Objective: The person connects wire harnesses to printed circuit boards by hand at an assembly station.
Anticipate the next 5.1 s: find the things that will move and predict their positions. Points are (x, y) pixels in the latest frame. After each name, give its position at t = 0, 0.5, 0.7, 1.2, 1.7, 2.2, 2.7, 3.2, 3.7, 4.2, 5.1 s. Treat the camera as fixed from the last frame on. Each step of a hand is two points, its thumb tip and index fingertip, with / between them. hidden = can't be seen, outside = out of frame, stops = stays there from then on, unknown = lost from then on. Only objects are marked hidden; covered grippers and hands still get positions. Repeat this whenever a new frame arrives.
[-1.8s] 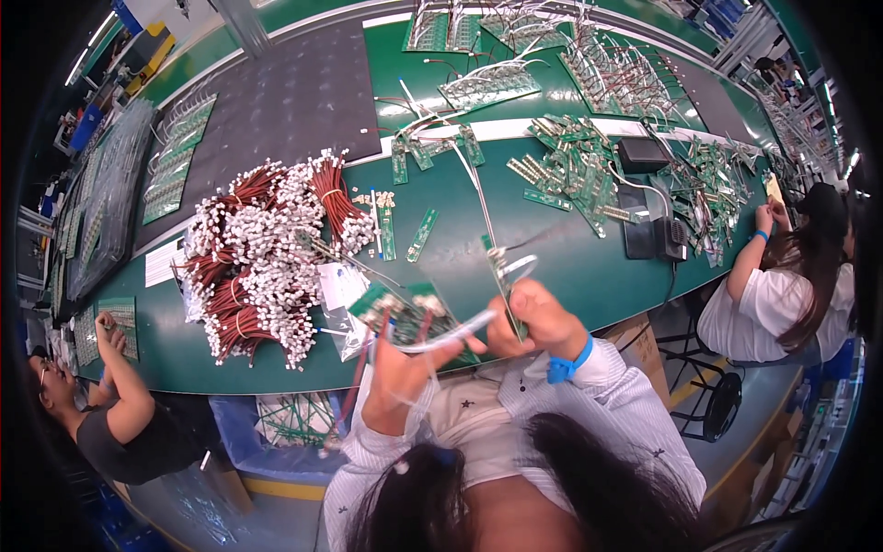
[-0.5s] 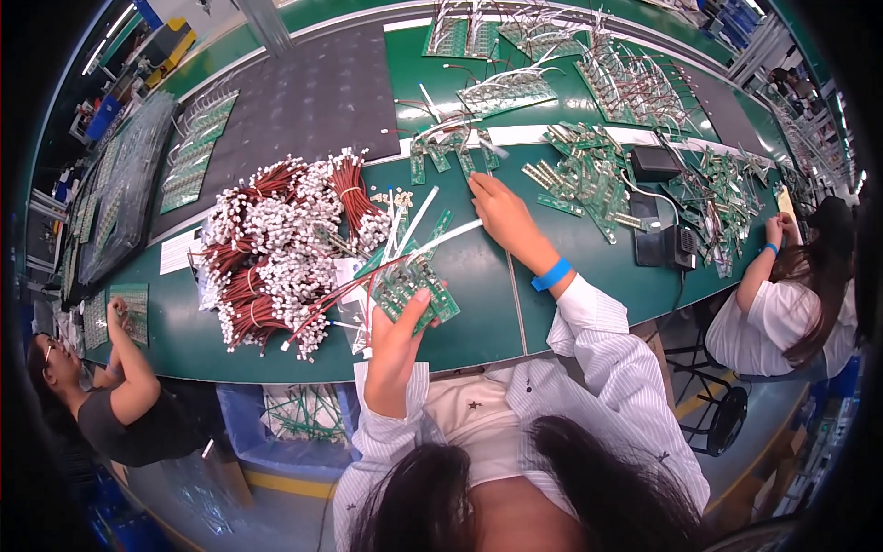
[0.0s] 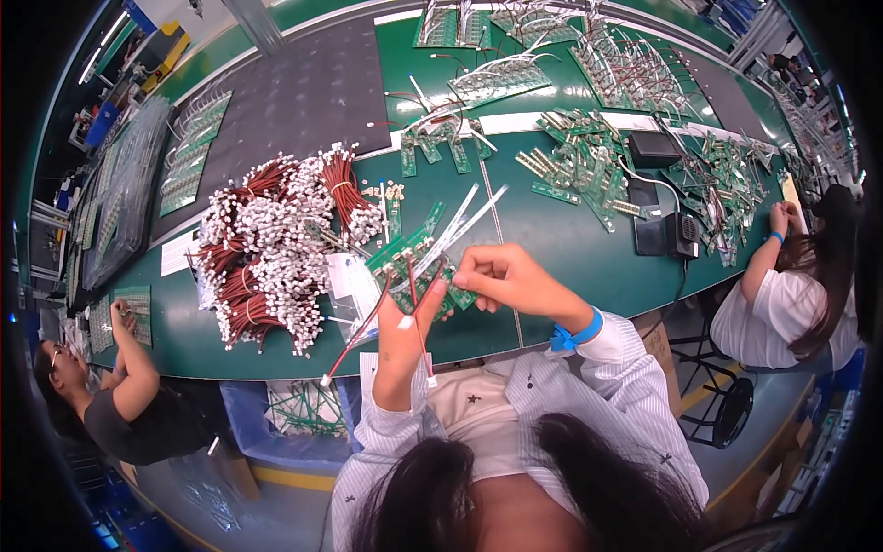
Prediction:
small wired green circuit panel: (418, 273) (353, 287) (350, 286) (367, 296) (390, 275) (433, 279) (432, 287) (410, 276) (431, 175) (433, 183) (439, 170)
wired green circuit strip: (457, 287) (453, 188) (450, 186) (461, 194) (459, 170) stops
wired green circuit strip: hidden hidden hidden hidden hidden (455, 285) (496, 239) (501, 152) (491, 155) stops
bare green circuit strip: (430, 224) (430, 224) (430, 224) (430, 224) (430, 224) (430, 224) (430, 224) (430, 224) (430, 224) (429, 230) (426, 241)
left hand: (437, 278)/(427, 257) (362, 287)/(367, 274) (359, 287)/(364, 275) (369, 288)/(374, 276) (394, 283)/(394, 255) (447, 306)/(449, 292) (444, 304)/(463, 308) (411, 278)/(423, 289) (440, 176)/(433, 195) (427, 179)/(414, 198) (387, 316)/(388, 299)
right hand: (459, 274)/(466, 286) (464, 197)/(475, 196) (465, 212)/(464, 197) (480, 218)/(469, 201) (436, 257)/(435, 261) (458, 285)/(463, 313) (509, 234)/(500, 278) (500, 147)/(499, 166) (497, 170)/(510, 176) (467, 219)/(465, 209) (452, 245)/(441, 231)

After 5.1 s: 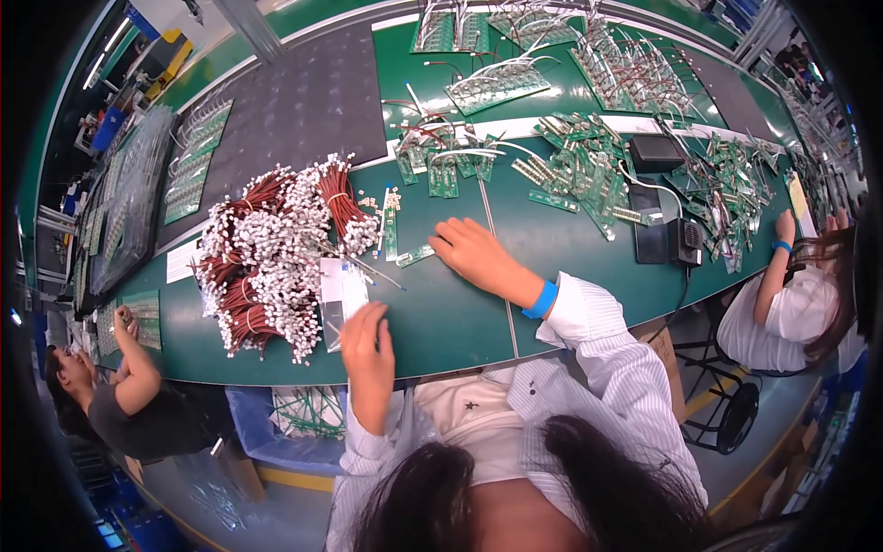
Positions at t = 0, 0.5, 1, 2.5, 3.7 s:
bare green circuit strip: (415, 255) (424, 304) (401, 307) (414, 289) hidden
large wired green circuit panel: (497, 87) (497, 87) (497, 87) (511, 55) (451, 282)
left hand: (383, 325)/(384, 309) (418, 298)/(435, 285) (407, 310)/(423, 307) (419, 305)/(408, 284) (417, 307)/(444, 283)
right hand: (448, 254)/(437, 241) (459, 303)/(454, 290) (451, 205)/(448, 186) (566, 54)/(560, 64) (548, 236)/(526, 274)

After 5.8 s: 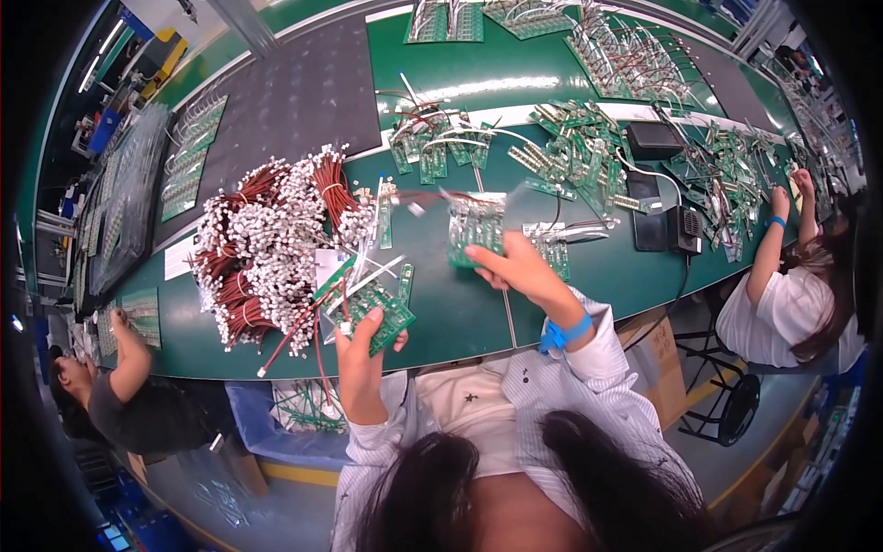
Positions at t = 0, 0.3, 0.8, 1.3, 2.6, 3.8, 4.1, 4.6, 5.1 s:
large wired green circuit panel: (370, 309) (373, 305) (420, 297) (409, 306) (466, 333) (381, 104) (384, 118) hidden hidden
wired green circuit strip: hidden hidden hidden (490, 250) (497, 326) (468, 92) (473, 95) hidden hidden
pile of wired circuit strips: (436, 141) (436, 141) (436, 141) (436, 141) (436, 141) (436, 141) (436, 141) (435, 135) (430, 93)
left hand: (378, 308)/(384, 301) (382, 308)/(389, 309) (421, 312)/(437, 309) (421, 312)/(437, 324) (466, 375)/(476, 377) (381, 97)/(380, 118) (379, 117)/(362, 119) (443, 179)/(430, 138) (432, 135)/(414, 103)
right hand: (471, 252)/(481, 268) (478, 228)/(499, 234) (453, 299)/(452, 331) (500, 269)/(483, 308) (490, 350)/(493, 376) (459, 93)/(471, 109) (485, 99)/(499, 96) (492, 173)/(464, 161) (478, 137)/(458, 118)

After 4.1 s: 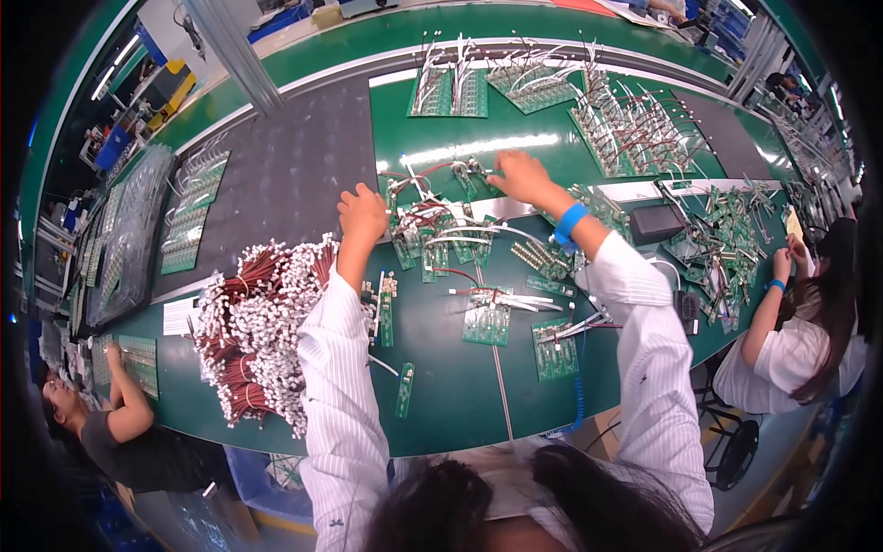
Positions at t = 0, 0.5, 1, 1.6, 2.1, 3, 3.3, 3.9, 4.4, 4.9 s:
wired green circuit panel section: (555, 349) (555, 349) (555, 349) (555, 349) (557, 353) (492, 397) (462, 405) (477, 394) (499, 415) (506, 443)
wired green circuit strip: hidden hidden hidden hidden hidden hidden (533, 382) (510, 380) (530, 393) (531, 427)
pile of wired circuit strips: (439, 236) (439, 226) (436, 177) stops
left hand: (383, 197)/(366, 197) (446, 265)/(433, 225) (436, 218)/(419, 184) (481, 386)/(489, 369) (536, 374)/(536, 359) (506, 402)/(509, 385) (478, 396)/(491, 409) (484, 393)/(493, 400) (499, 431)/(503, 423) (498, 455)/(514, 437)
right hand: (490, 181)/(504, 177) (494, 264)/(467, 251) (482, 224)/(462, 203) (680, 275)/(675, 273) (565, 349)/(565, 342) (525, 386)/(515, 408) (539, 381)/(532, 422) (498, 406)/(486, 400) (507, 416)/(505, 422) (524, 442)/(492, 416)

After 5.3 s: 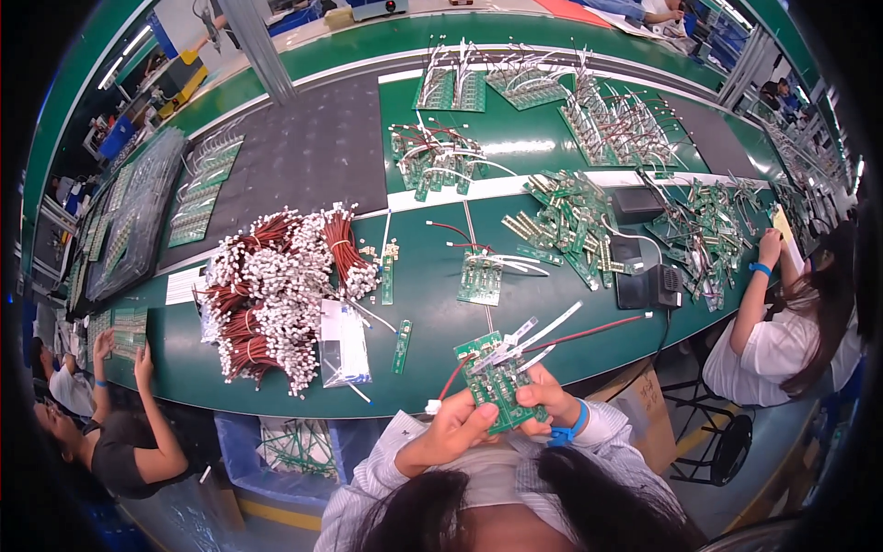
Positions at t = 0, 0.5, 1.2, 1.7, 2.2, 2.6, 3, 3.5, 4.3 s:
wired green circuit panel section: (497, 382) (361, 255) (383, 182) (392, 177) stops
wired green circuit panel section: (480, 279) (480, 279) (480, 279) (480, 279) (482, 283) (468, 287) (458, 312) (464, 324) (457, 321)
wired green circuit strip: (524, 379) (539, 209) (485, 157) (498, 151) hidden hidden hidden hidden hidden
left hand: (491, 407)/(512, 399) (378, 263)/(384, 290) (397, 184)/(384, 194) (418, 202)/(411, 214) (485, 291)/(459, 283) (471, 299)/(447, 285) (466, 336)/(463, 322) (453, 348)/(466, 358) (464, 341)/(472, 329)
right hand: (521, 389)/(489, 398) (528, 219)/(519, 224) (484, 156)/(495, 167) (506, 153)/(516, 143) (529, 276)/(528, 269) (491, 302)/(482, 312) (486, 318)/(476, 342) (500, 321)/(481, 359) (484, 330)/(458, 333)

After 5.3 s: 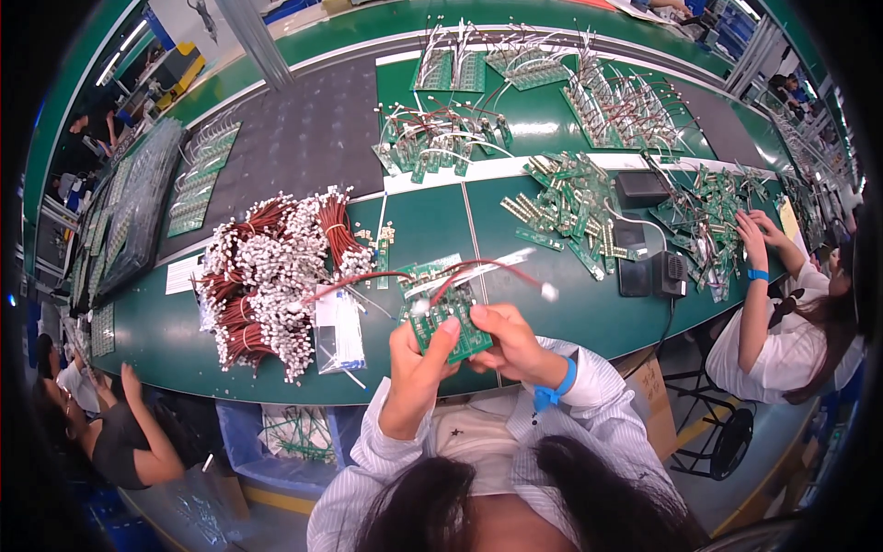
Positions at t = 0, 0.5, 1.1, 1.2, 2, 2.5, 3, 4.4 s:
wired green circuit panel section: (446, 309) (453, 315) (469, 339) (470, 341) (542, 137) (548, 133) (516, 133) (516, 133)
wired green circuit strip: hidden hidden hidden hidden (453, 275) (467, 271) (427, 273) (486, 317)
left hand: (453, 323)/(456, 326) (455, 334)/(465, 327) (474, 360)/(484, 351) (474, 359)/(484, 352) (454, 285)/(460, 309) (463, 283)/(463, 302) (418, 265)/(447, 276) (491, 341)/(492, 348)
right hand: (482, 307)/(465, 342) (472, 322)/(455, 338) (497, 338)/(486, 369) (500, 337)/(486, 371) (538, 143)/(543, 151) (545, 130)/(558, 129) (483, 231)/(479, 226) (502, 330)/(499, 315)

